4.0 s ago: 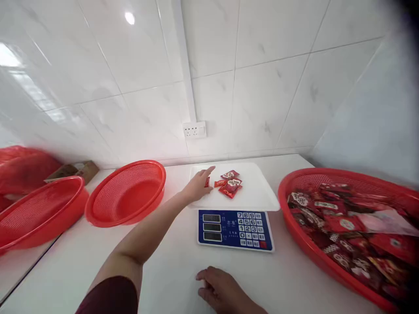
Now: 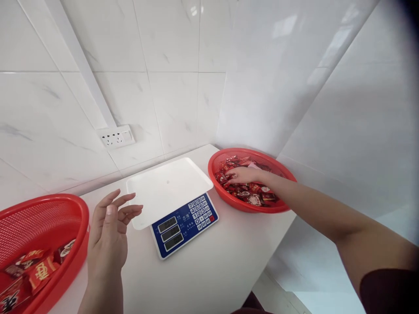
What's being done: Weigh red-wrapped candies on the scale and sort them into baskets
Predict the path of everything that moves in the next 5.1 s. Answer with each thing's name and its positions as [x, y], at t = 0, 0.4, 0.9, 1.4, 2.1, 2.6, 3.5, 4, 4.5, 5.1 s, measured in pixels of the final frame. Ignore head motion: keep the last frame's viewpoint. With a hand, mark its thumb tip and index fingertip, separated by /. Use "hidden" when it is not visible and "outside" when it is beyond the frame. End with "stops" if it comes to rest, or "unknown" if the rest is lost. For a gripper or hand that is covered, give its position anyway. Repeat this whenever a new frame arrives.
left hand: [112, 203]/[119, 191] [115, 204]/[121, 192] [116, 202]/[122, 192] [118, 203]/[124, 192] [122, 203]/[126, 193] [123, 204]/[129, 194] [115, 209]/[124, 197] [113, 205]/[120, 195] [129, 204]/[134, 196] [133, 204]/[139, 196]
right hand: [230, 185]/[226, 181] [221, 189]/[217, 178] [230, 179]/[224, 177] [249, 170]/[259, 177] [236, 192]/[223, 183] [225, 187]/[221, 186] [174, 177]/[173, 180] [220, 167]/[215, 165] [226, 188]/[220, 182] [218, 160]/[219, 157]

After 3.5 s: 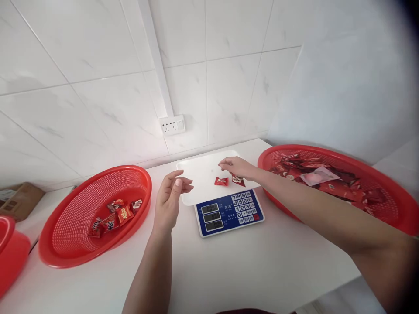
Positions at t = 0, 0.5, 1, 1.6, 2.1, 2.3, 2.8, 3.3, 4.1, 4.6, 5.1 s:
handful of red candies: hidden hidden hidden [284, 150] [204, 187] [201, 186] [180, 182] [179, 181] [205, 183] [207, 184] [211, 182]
left hand: [179, 180]/[183, 173] [177, 177]/[179, 171] [187, 179]/[188, 174] [190, 179]/[192, 175] [199, 179]/[202, 174] [194, 178]/[196, 173] [176, 174]/[176, 169] [178, 175]/[176, 169] [212, 185]/[209, 179] [202, 177]/[203, 165] [217, 187]/[210, 169]
right hand: [220, 165]/[218, 168] [274, 163]/[267, 160] [278, 188]/[270, 180] [276, 154]/[277, 150] [205, 191]/[195, 178] [207, 183]/[200, 173] [215, 175]/[210, 165] [235, 173]/[231, 167] [235, 257]/[228, 257] stops

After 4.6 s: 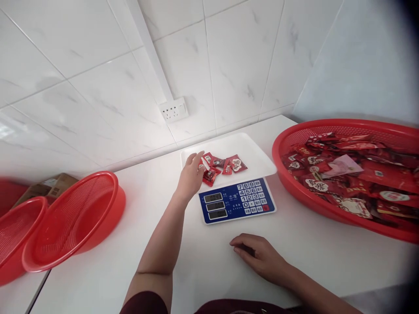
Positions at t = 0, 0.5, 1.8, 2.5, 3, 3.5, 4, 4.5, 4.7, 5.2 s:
orange-red candy with gold lettering: hidden hidden hidden hidden [286, 144] [236, 170] [229, 177] stops
orange-red candy with gold lettering: hidden hidden hidden hidden hidden [255, 166] [260, 206] [256, 216] [247, 182] [221, 169]
left hand: [203, 167]/[204, 153] [219, 177]/[213, 157] [144, 172]/[155, 164] [145, 178]/[154, 171] [153, 180]/[160, 173] [149, 181]/[158, 175] [153, 179]/[161, 174] stops

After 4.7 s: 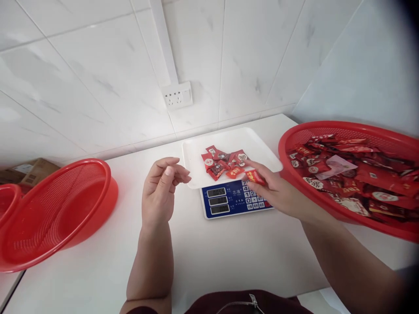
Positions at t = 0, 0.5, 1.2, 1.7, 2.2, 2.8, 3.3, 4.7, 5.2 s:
orange-red candy with gold lettering: [254, 177] [227, 163] [227, 163] [227, 163] hidden hidden [214, 148] [241, 242] [249, 227]
left hand: [171, 168]/[178, 162] [168, 168]/[174, 162] [182, 168]/[186, 163] [220, 175]/[222, 171] [233, 162]/[227, 161] [234, 162]/[228, 160] [218, 148]/[212, 142] [251, 251]/[241, 226] [220, 172]/[216, 174]
right hand: [246, 181]/[241, 161] [254, 208]/[251, 207] [253, 245]/[237, 238] [253, 248]/[236, 241] [252, 255]/[233, 242] [252, 256]/[231, 241] [251, 254]/[232, 240] [245, 240]/[255, 253] [253, 224]/[264, 237]

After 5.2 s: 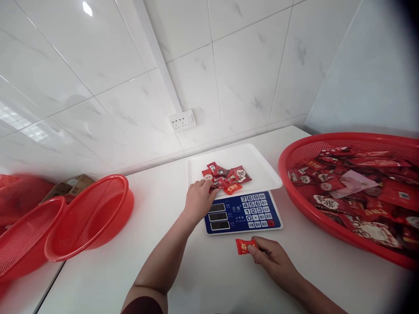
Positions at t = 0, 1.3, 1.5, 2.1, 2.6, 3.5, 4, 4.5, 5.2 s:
orange-red candy with gold lettering: [245, 246] [243, 246] [243, 244] [245, 261] [247, 250] [247, 234] [226, 187] [212, 186] [212, 186]
red candy with dark picture: hidden hidden hidden [213, 186] [213, 186] [209, 184] [190, 208] [222, 257] [223, 252]
left hand: [217, 188]/[214, 190] [230, 177]/[225, 163] [223, 173]/[221, 163] [241, 263]/[238, 273] [232, 243]/[232, 250] [210, 192]/[207, 186] [187, 219]/[183, 208] [219, 264]/[222, 257] [220, 258]/[225, 250]
right hand: [247, 243]/[262, 259] [244, 244]/[263, 257] [245, 243]/[262, 258] [242, 262]/[251, 274] [245, 248]/[246, 261] [249, 237]/[245, 248] [223, 194]/[221, 185] [220, 258]/[219, 260] [220, 254]/[219, 259]

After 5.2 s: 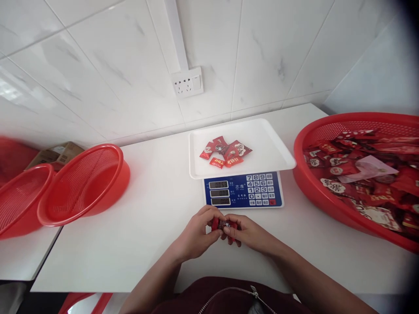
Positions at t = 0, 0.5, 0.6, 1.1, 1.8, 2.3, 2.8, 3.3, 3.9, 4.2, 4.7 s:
red plastic basket: [83, 185] [83, 185] [83, 185] [83, 185] [83, 185] [83, 185] [83, 185] [83, 185] [77, 189] [115, 171] [143, 160]
red candy with dark picture: [224, 226] [235, 202] [249, 182] [240, 166] [241, 162] stops
red candy packet: hidden hidden hidden hidden [244, 203] [226, 234] [227, 234] [225, 243] [223, 253] stops
left hand: [221, 231]/[226, 224] [225, 232]/[224, 208] [225, 231]/[226, 213] [222, 225]/[226, 216] [225, 230]/[228, 222] [228, 231]/[224, 237] [216, 214]/[213, 204] [252, 162]/[241, 143] [128, 158]/[118, 161] [162, 157]/[156, 156] [222, 147]/[216, 134]
right hand: [221, 228]/[218, 231] [237, 204]/[231, 200] [251, 187]/[242, 178] [244, 153]/[237, 151] [249, 195]/[243, 187] [225, 238]/[220, 222] [223, 231]/[222, 227] [223, 246]/[220, 237] [222, 259]/[217, 247] [222, 254]/[216, 244] [220, 255]/[215, 244]

